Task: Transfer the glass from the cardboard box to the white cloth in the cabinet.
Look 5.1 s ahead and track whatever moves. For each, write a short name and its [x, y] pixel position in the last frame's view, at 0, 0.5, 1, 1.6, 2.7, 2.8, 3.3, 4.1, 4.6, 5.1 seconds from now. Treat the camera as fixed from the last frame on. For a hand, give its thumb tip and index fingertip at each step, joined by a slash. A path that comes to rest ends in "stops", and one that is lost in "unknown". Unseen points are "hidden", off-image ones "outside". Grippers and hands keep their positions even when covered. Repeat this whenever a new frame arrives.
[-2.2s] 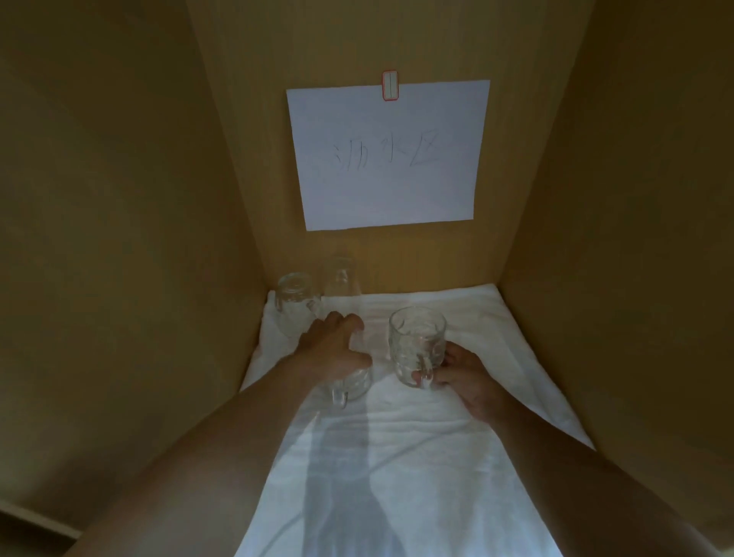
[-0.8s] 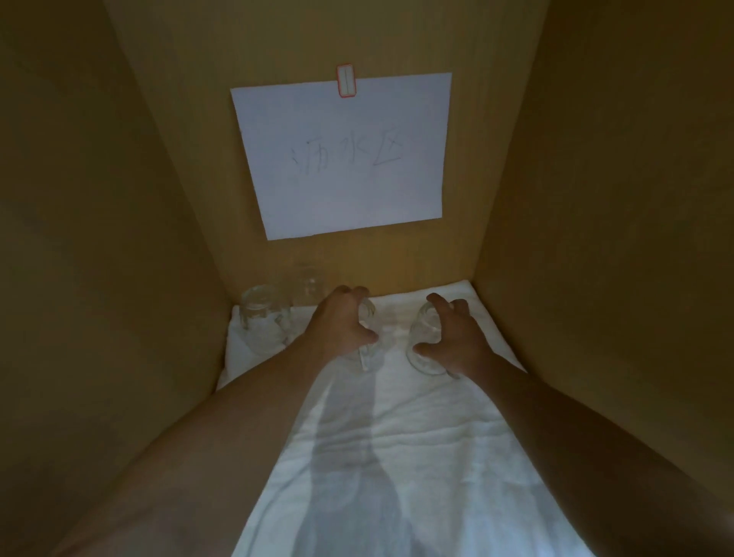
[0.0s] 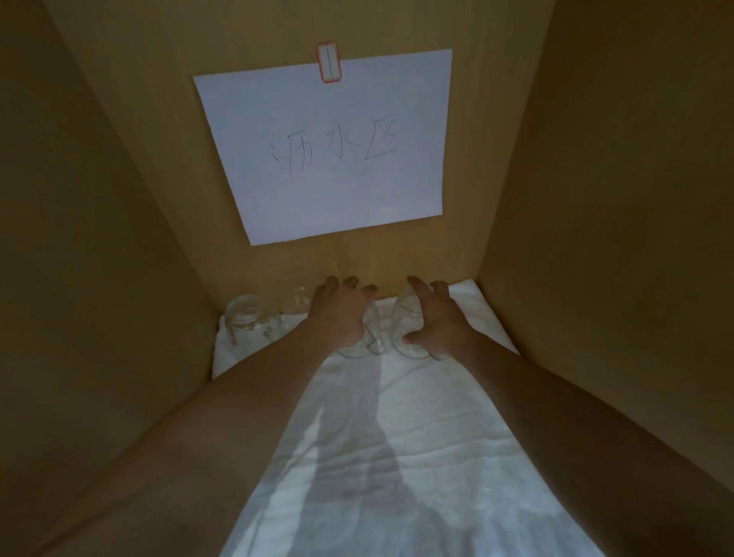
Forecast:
dimpled glass mug: [414, 325] [399, 308] [403, 307] [401, 309] [401, 309] [401, 309] [401, 309] [401, 309] hidden hidden
left hand: [355, 321]/[371, 285] [356, 314]/[365, 272] [363, 309]/[361, 272] [356, 341]/[347, 297] outside outside unknown
right hand: [401, 338]/[409, 275] [388, 325]/[398, 265] [392, 331]/[416, 266] [388, 367]/[408, 301] outside outside outside outside outside outside

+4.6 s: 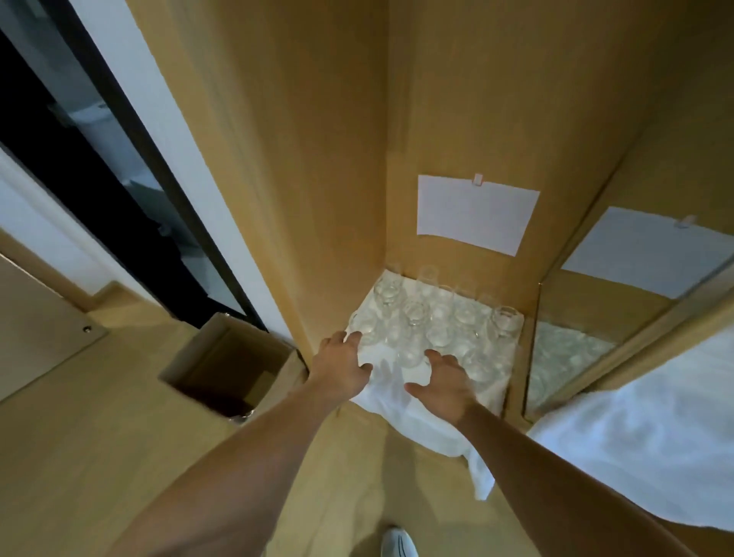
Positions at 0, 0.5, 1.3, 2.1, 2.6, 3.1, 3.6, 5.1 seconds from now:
dimpled glass mug: [365, 327] [365, 327] [365, 327] [365, 325] [365, 317] [376, 260] [362, 157] outside
tall clear glass tumbler: hidden [411, 344] [411, 344] [409, 347] [413, 333] [432, 277] [439, 194] hidden
left hand: [370, 363]/[358, 331] [368, 355]/[357, 334] [368, 348]/[351, 336] [357, 342]/[356, 347] [356, 338]/[356, 340] [363, 278]/[363, 281] [333, 177]/[335, 183] outside
right hand: [405, 383]/[427, 351] [398, 375]/[421, 359] [396, 352]/[428, 355] [393, 347]/[422, 346] [394, 336]/[423, 334] [411, 278]/[440, 275] [417, 173]/[457, 178] unknown

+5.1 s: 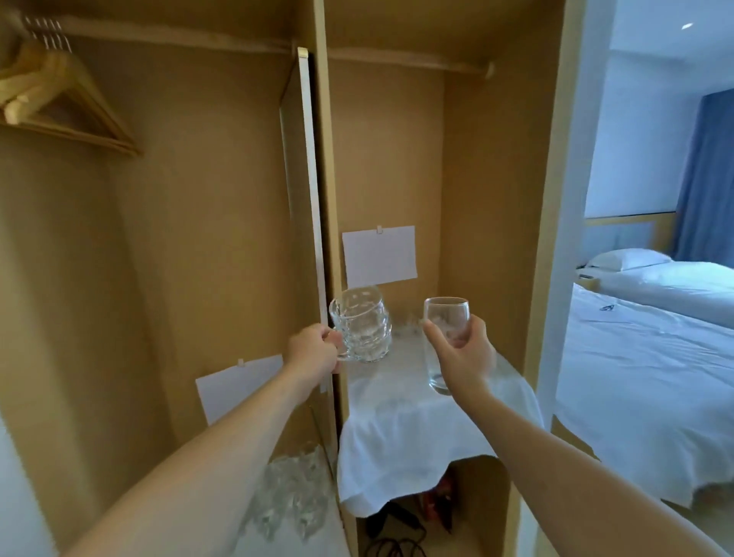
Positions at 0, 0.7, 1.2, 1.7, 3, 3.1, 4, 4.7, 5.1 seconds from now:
dimpled glass mug: [361, 324] [434, 355] [425, 342] [404, 348] [407, 335] [407, 336] [408, 339] [407, 336] [404, 334]
tall clear glass tumbler: [446, 343] [543, 371] [501, 348] [465, 345] [442, 340] [443, 330] [430, 318] [428, 314] [428, 312]
left hand: [330, 333]/[338, 336] [422, 360]/[423, 371] [413, 345]/[415, 355] [397, 351]/[394, 360] [412, 331]/[404, 346] [403, 330]/[399, 344] [421, 331]/[394, 323] [422, 332]/[395, 323] [420, 324]/[389, 324]
right hand: [427, 323]/[454, 336] [532, 344]/[544, 352] [486, 330]/[506, 332] [450, 333]/[470, 334] [433, 353]/[448, 341] [435, 341]/[452, 331] [434, 317]/[425, 300] [431, 317]/[429, 297] [423, 327]/[425, 331]

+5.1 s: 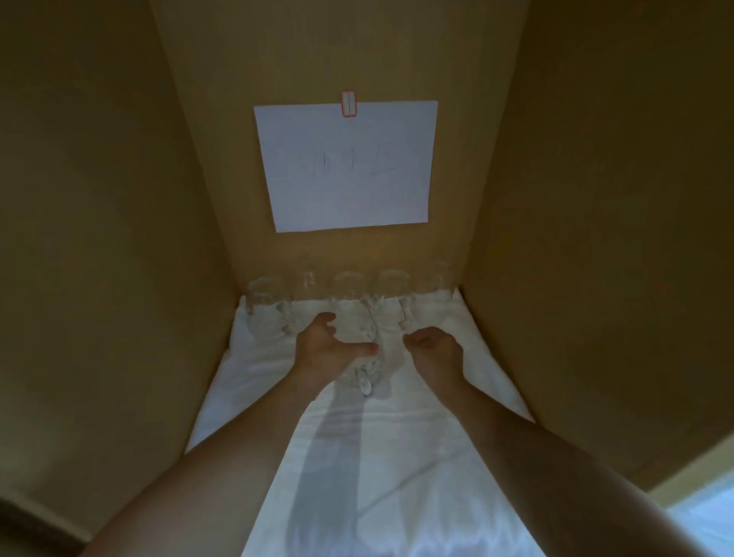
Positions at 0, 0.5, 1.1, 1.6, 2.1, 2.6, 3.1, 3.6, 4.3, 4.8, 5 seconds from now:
dimpled glass mug: [356, 348] [325, 357] [282, 368] [253, 346] [254, 355] stops
left hand: [384, 344]/[338, 316] [324, 354]/[297, 327] [288, 466]/[262, 399] [288, 468]/[264, 396] [289, 466]/[263, 395] [289, 460]/[262, 398] [285, 498]/[274, 457] outside outside outside outside
right hand: [404, 334]/[409, 338] [345, 345]/[331, 346] [273, 378]/[273, 326] [244, 356]/[247, 310] [267, 375]/[277, 316] [319, 436]/[343, 393] [320, 499]/[341, 442] outside/[321, 533] outside outside outside

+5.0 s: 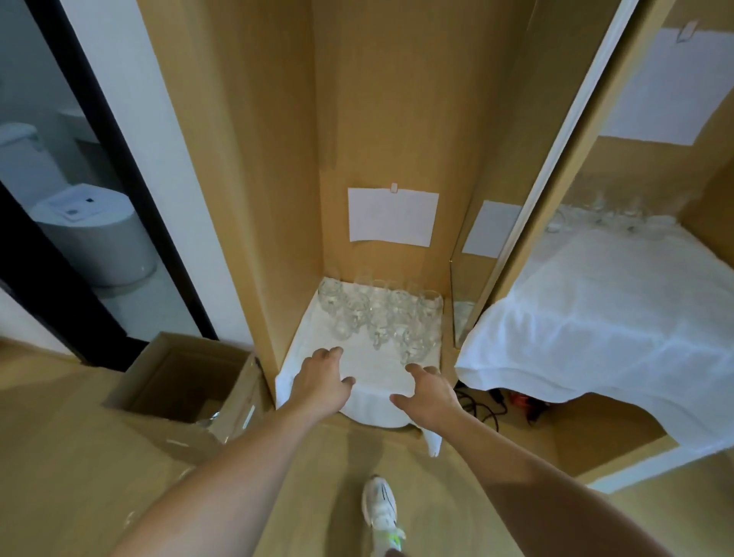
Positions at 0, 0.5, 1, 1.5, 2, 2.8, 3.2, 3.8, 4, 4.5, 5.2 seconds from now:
tall clear glass tumbler: hidden [341, 325] [341, 325] [341, 325] [341, 325] [333, 315] [326, 273] [312, 174] [311, 138] [341, 114] [555, 188]
dimpled glass mug: hidden [381, 321] [381, 321] [381, 321] [381, 321] [382, 317] [372, 276] [369, 179] [379, 149] [435, 135] [658, 222]
left hand: [353, 373]/[339, 347] [339, 330]/[325, 310] [349, 314]/[334, 301] [344, 323]/[325, 314] [351, 323]/[328, 311] [348, 309]/[330, 298] [344, 270]/[323, 258] [328, 168]/[299, 156] [328, 123]/[295, 98] [358, 65]/[326, 62] [646, 145]/[575, 133]
right hand: [391, 393]/[408, 362] [366, 349]/[381, 332] [371, 332]/[383, 326] [365, 338]/[379, 338] [365, 336]/[372, 341] [371, 337]/[377, 340] [364, 289]/[372, 300] [358, 183]/[362, 208] [363, 151]/[373, 179] [419, 126]/[431, 172] [694, 227]/[675, 273]

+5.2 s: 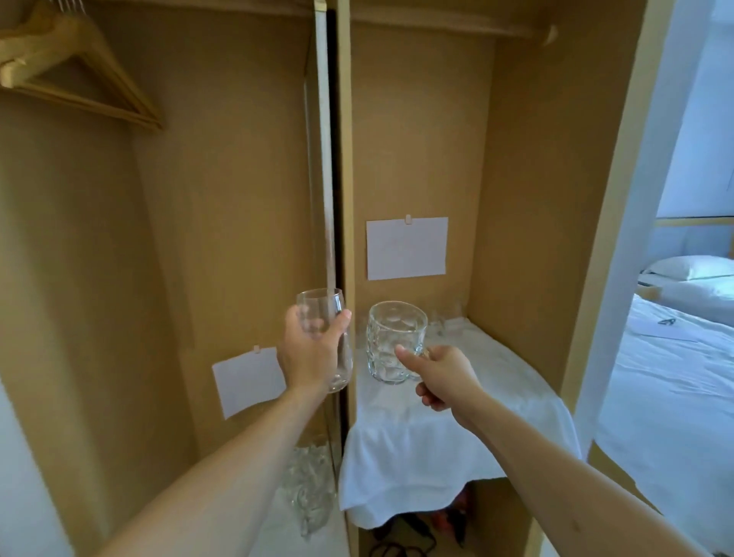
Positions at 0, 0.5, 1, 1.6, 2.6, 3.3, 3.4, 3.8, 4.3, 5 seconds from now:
tall clear glass tumbler: [325, 339] [388, 348] [400, 349] [398, 349] [402, 350] [403, 310] [397, 317] [397, 325] [393, 331] [393, 336]
dimpled glass mug: [396, 341] [445, 347] [447, 357] [432, 347] [434, 344] [448, 338] [448, 338] [448, 337] [446, 337] [435, 342]
left hand: [346, 311]/[318, 307] [411, 321]/[384, 319] [417, 323]/[391, 325] [413, 336]/[389, 332] [425, 358]/[389, 344] [415, 323]/[397, 299] [408, 329]/[399, 301] [399, 323]/[408, 315] [401, 336]/[400, 307] [400, 335]/[393, 309]
right hand: [396, 345]/[411, 371] [448, 350]/[477, 371] [449, 353]/[458, 370] [433, 350]/[443, 363] [440, 365]/[433, 346] [448, 355]/[444, 342] [448, 352]/[444, 342] [449, 352]/[443, 342] [448, 350]/[443, 342] [444, 344]/[423, 332]

